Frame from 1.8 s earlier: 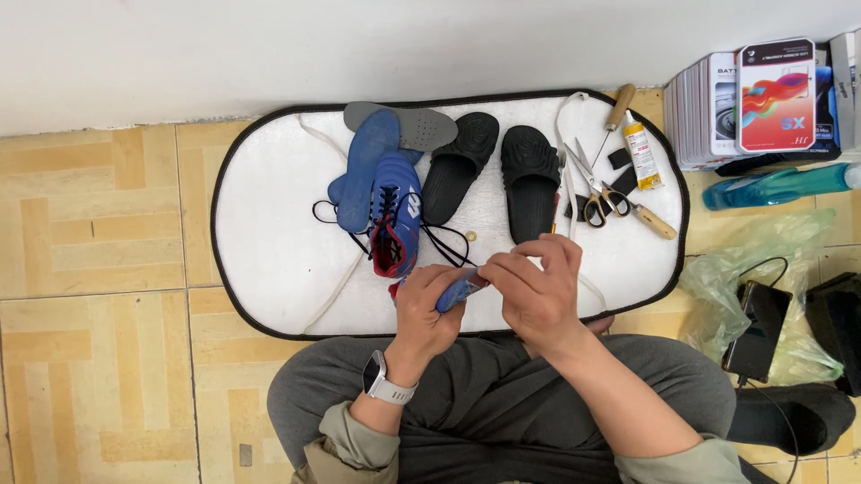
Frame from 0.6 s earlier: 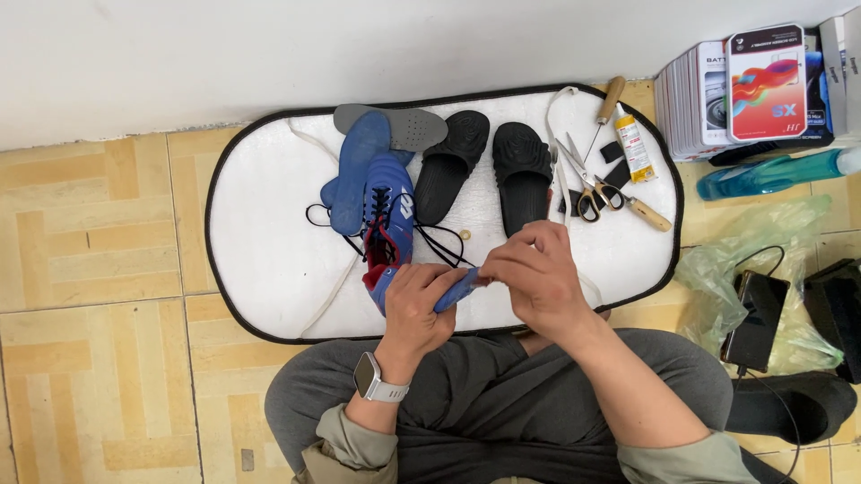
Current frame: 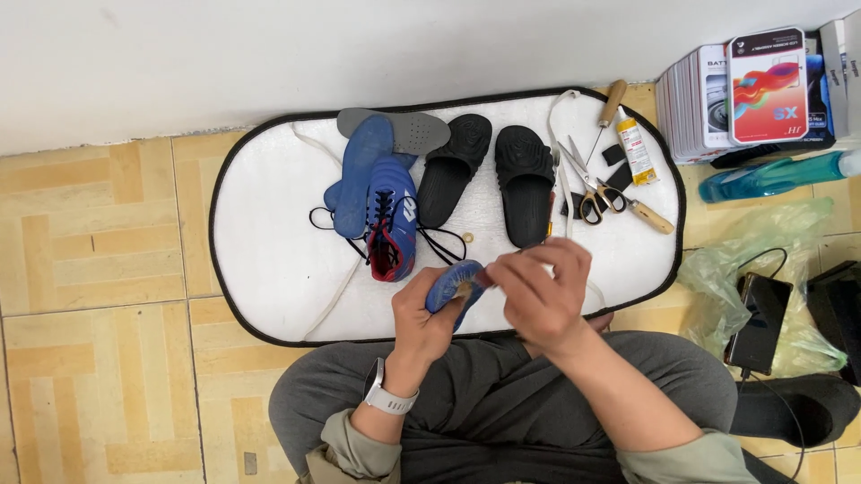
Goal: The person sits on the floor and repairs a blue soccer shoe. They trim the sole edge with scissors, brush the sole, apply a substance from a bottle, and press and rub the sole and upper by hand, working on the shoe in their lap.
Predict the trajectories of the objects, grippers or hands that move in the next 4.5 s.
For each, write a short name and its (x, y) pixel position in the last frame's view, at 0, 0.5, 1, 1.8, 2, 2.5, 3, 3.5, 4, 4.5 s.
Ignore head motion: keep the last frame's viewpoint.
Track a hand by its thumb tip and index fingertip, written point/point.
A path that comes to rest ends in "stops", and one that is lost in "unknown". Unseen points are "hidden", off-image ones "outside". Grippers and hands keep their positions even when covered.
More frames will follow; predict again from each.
blue soccer shoe without outsole: (456, 288) (462, 292) (458, 283) (460, 294) (457, 284) (471, 280) (464, 250) (468, 254) stops
folded brown sandpaper strip: (486, 278) (493, 251) (494, 265) (490, 242) (504, 254) (489, 256) (495, 250) (494, 244) (494, 252) (485, 254)
left hand: (459, 290)/(464, 276) (465, 291)/(468, 284) (469, 284)/(470, 275) (461, 286)/(459, 277) (453, 276)/(447, 267) (463, 273)/(459, 254) (464, 278)/(457, 250) (466, 281)/(459, 255) (458, 280)/(451, 254) (456, 279)/(447, 254)
right hand: (500, 263)/(483, 269) (509, 232)/(493, 244) (477, 274)/(464, 280) (506, 227)/(490, 235) (505, 245)/(501, 246) (489, 252)/(482, 258) (473, 268)/(462, 272) (510, 227)/(495, 231) (482, 265)/(464, 265) (499, 244)/(483, 242)

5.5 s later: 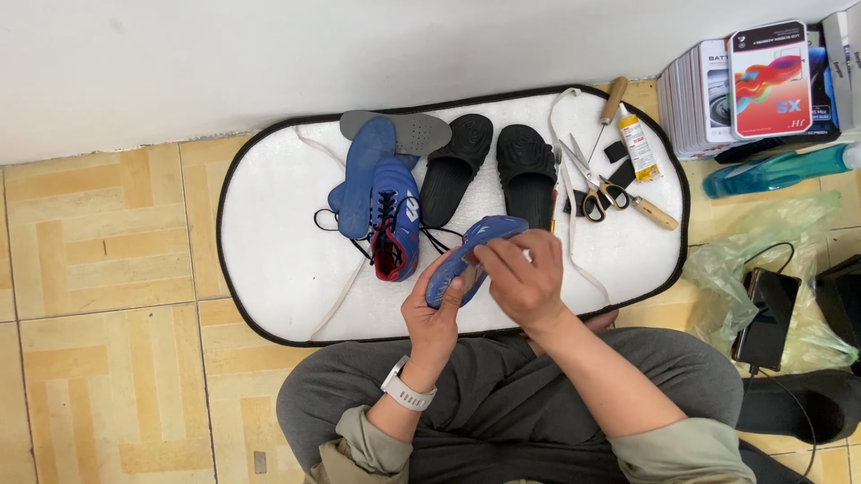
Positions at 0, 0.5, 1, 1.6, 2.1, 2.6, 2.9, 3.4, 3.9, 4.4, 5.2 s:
folded brown sandpaper strip: (478, 257) (501, 235) (486, 247) (509, 226) (479, 256) (485, 250) (494, 247) (489, 244) (491, 253) (499, 226) (484, 246)
right hand: (496, 246)/(471, 246) (516, 222)/(499, 226) (503, 237)/(482, 240) (521, 217)/(508, 221) (490, 246)/(472, 253) (501, 233)/(486, 245) (482, 252)/(465, 258) (497, 229)/(489, 236) (464, 266)/(455, 273) (514, 214)/(497, 222) (498, 235)/(483, 239)

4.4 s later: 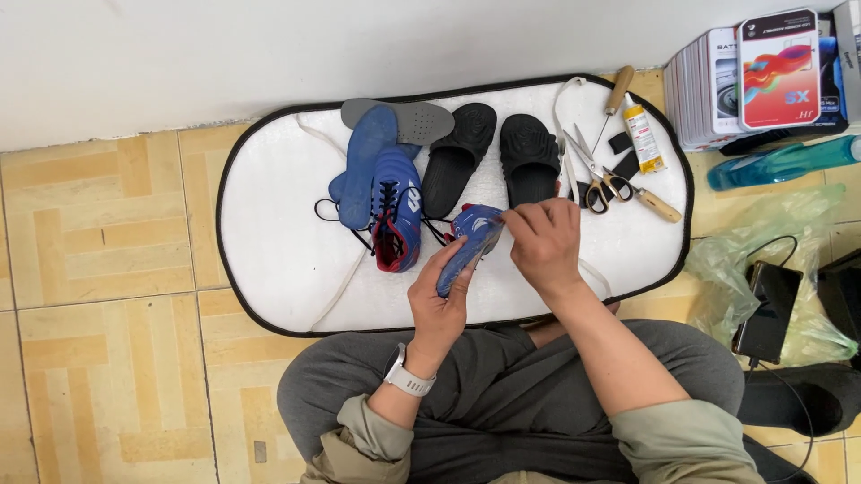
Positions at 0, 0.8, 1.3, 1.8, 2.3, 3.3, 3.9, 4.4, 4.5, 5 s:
blue soccer shoe without outsole: (468, 245) (467, 249) (466, 242) (465, 247) (465, 247) (480, 247) (493, 302) stops
folded brown sandpaper strip: (503, 219) (488, 240) (478, 251) (501, 225) (486, 235) (544, 228) (535, 242) (509, 256) (506, 250) (518, 233)
left hand: (469, 265)/(463, 239) (469, 264)/(462, 239) (469, 264)/(462, 239) (451, 261)/(442, 237) (447, 261)/(439, 239) (450, 267)/(438, 243) (497, 317)/(481, 242) (495, 318)/(483, 244) (496, 316)/(484, 244) (488, 314)/(476, 244)
right hand: (518, 207)/(501, 215) (502, 228)/(487, 232) (483, 244)/(469, 247) (514, 215)/(502, 220) (500, 228)/(486, 229) (543, 206)/(539, 207) (549, 231)/(534, 237) (502, 262)/(496, 261) (484, 283)/(475, 288) (523, 215)/(517, 226)

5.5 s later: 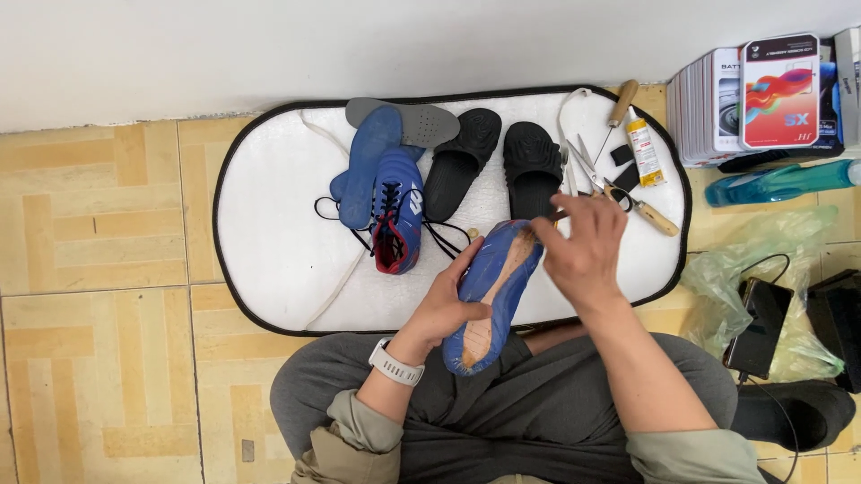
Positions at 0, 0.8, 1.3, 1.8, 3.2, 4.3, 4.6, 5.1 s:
blue soccer shoe without outsole: (491, 296) (475, 280) (472, 273) (466, 277) (466, 272) (469, 282) stops
folded brown sandpaper strip: (541, 226) (513, 243) (515, 246) (531, 253) hidden hidden hidden (624, 259)
gold-handled scissors: (599, 183) (599, 183) (599, 183) (599, 183) (601, 212) (525, 263) (522, 261) (528, 250)
left hand: (494, 310)/(481, 238) (497, 279)/(464, 243) (500, 277)/(469, 252) (481, 271)/(452, 245) (471, 291)/(456, 240) (476, 303)/(459, 249) stops
right hand: (553, 213)/(537, 226) (511, 247)/(502, 238) (502, 239)/(499, 242) (534, 256)/(532, 251) (606, 268)/(588, 244) (535, 290)/(561, 279) (532, 289)/(561, 280) (527, 283)/(558, 277)

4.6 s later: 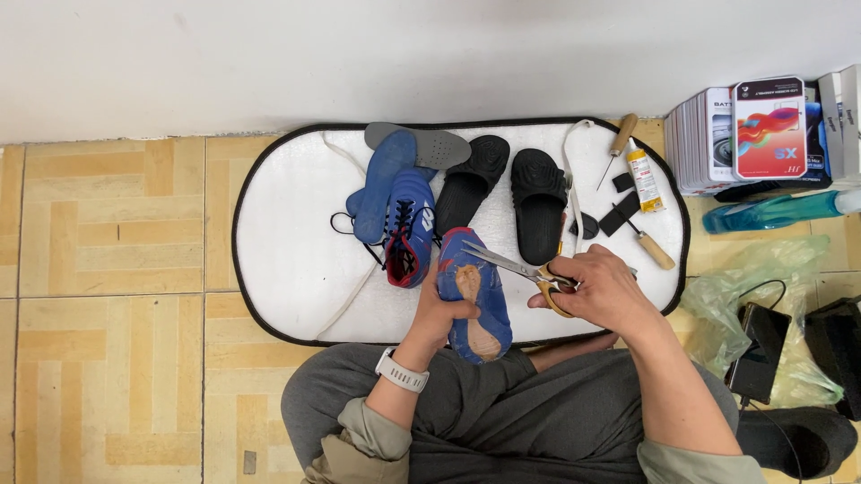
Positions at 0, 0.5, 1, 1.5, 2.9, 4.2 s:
blue soccer shoe without outsole: (474, 293) (474, 292) (458, 268) (446, 264) (467, 281) (470, 286)
left hand: (478, 312)/(460, 257) (483, 311)/(466, 257) (479, 296)/(456, 257) (469, 285)/(443, 251) (478, 301)/(456, 261) (476, 301)/(457, 266)
right hand: (537, 299)/(564, 290) (532, 292)/(562, 287) (514, 320)/(544, 298) (517, 318)/(557, 307) (520, 305)/(548, 285) (527, 289)/(551, 291)

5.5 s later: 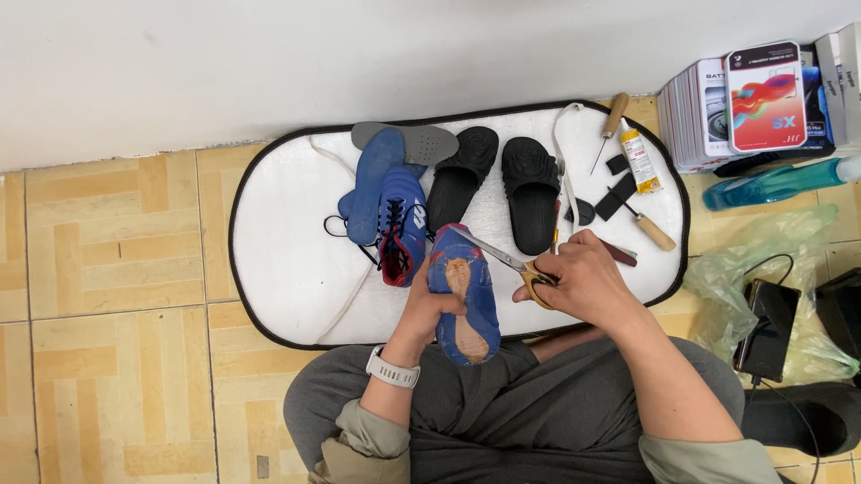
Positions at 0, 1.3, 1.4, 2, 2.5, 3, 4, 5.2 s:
blue soccer shoe without outsole: (463, 292) (463, 293) (464, 293) (463, 305) (465, 300) (456, 280) (473, 309) (469, 307)
gold-handled scissors: (515, 263) (516, 263) (511, 264) (513, 271) (519, 254) (528, 257) (517, 277) (540, 249)
left hand: (468, 309)/(448, 252) (464, 306)/(455, 254) (465, 308)/(455, 254) (464, 310)/(460, 261) (466, 312)/(462, 260) (474, 293)/(441, 242) (490, 336)/(481, 279) (488, 335)/(483, 288)
right hand: (522, 288)/(551, 285) (514, 296)/(549, 276) (519, 290)/(546, 277) (515, 295)/(555, 286) (512, 286)/(551, 279) (521, 299)/(538, 293) (513, 309)/(545, 286) (526, 286)/(555, 283)

